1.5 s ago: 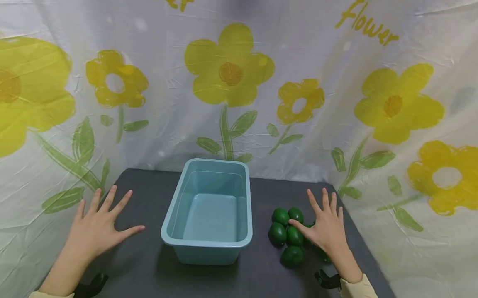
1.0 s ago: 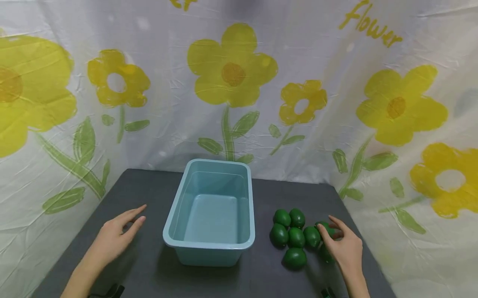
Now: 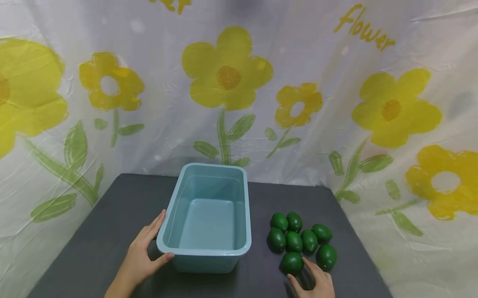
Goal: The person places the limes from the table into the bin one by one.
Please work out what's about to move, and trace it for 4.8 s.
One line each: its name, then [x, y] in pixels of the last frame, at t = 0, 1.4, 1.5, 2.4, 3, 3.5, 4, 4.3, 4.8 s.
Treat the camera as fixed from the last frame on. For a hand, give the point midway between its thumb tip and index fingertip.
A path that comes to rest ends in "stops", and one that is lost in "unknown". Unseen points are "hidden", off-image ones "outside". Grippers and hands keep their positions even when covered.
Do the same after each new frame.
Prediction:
green lime: [291, 263] [293, 262] [294, 261] [293, 245] [287, 233] [281, 218] [268, 203] [261, 197] [245, 190]
right hand: [291, 264] [290, 262] [291, 261] [293, 242] [285, 229] [279, 215] [268, 203] [261, 198] [245, 193]

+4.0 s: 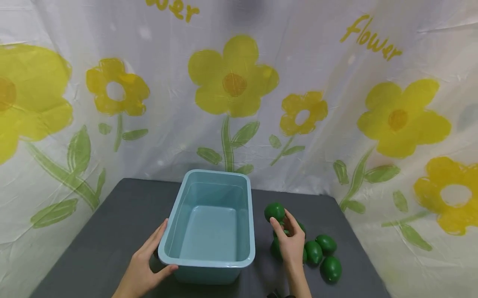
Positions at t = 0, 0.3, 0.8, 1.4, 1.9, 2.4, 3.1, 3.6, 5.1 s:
green lime: [275, 213] [268, 208] [253, 201] [226, 256] stops
right hand: [273, 212] [265, 206] [249, 201] [244, 200] [248, 203] [262, 208] [283, 222] [284, 234] [276, 248]

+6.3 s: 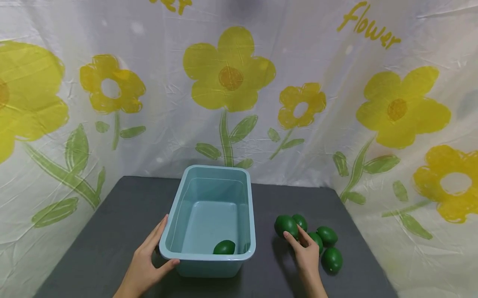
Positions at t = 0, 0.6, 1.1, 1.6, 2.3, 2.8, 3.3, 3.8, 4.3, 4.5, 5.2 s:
green lime: [287, 228] [286, 223] [280, 215] [269, 204] [255, 189] [245, 187] [237, 188] [196, 221] stops
right hand: [286, 226] [284, 221] [277, 214] [267, 202] [252, 189] [245, 186] [240, 184] [241, 186] [247, 187] [253, 188] [275, 196]

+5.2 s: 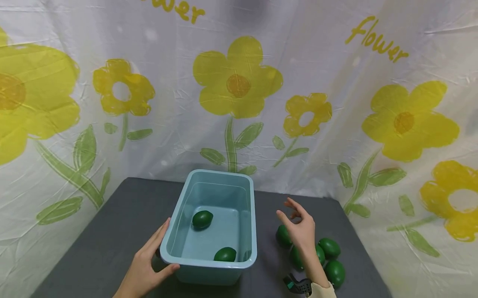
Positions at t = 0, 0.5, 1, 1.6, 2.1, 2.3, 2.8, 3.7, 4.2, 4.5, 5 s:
green lime: [284, 235] [284, 235] [284, 235] [284, 235] [285, 235] [285, 236] [284, 234] [286, 222] [286, 220] [285, 217] [281, 210]
right hand: [278, 204] [294, 211] [290, 221] [282, 228] [281, 235] [281, 235] [281, 233] [283, 223] [285, 218] [283, 216] [278, 209]

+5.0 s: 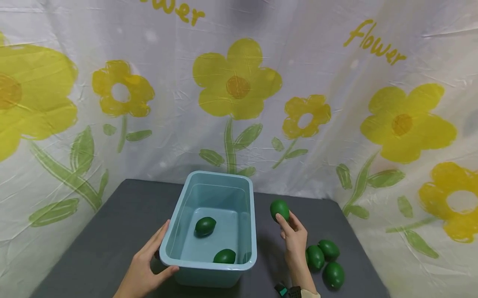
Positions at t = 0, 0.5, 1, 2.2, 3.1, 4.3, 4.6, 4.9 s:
green lime: [280, 210] [273, 203] [261, 198] [222, 209] stops
right hand: [277, 210] [271, 203] [258, 198] [248, 195] [253, 201] [279, 225] [288, 233] [293, 240]

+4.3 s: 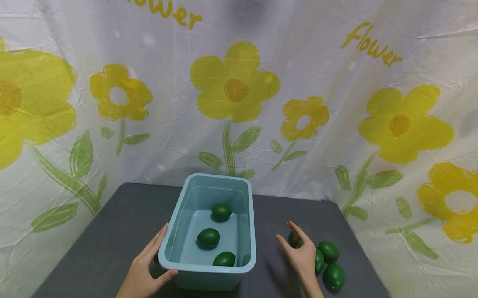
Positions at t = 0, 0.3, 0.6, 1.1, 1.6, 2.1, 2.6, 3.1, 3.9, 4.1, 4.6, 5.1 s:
green lime: [298, 259] [298, 259] [298, 259] [298, 259] [298, 259] [297, 260] [297, 257] [297, 256] [302, 244] [302, 241] [301, 239] [291, 231]
right hand: [278, 227] [287, 235] [293, 242] [299, 252] [301, 262] [298, 264] [296, 259] [295, 256] [300, 242] [299, 240] [297, 238] [287, 230]

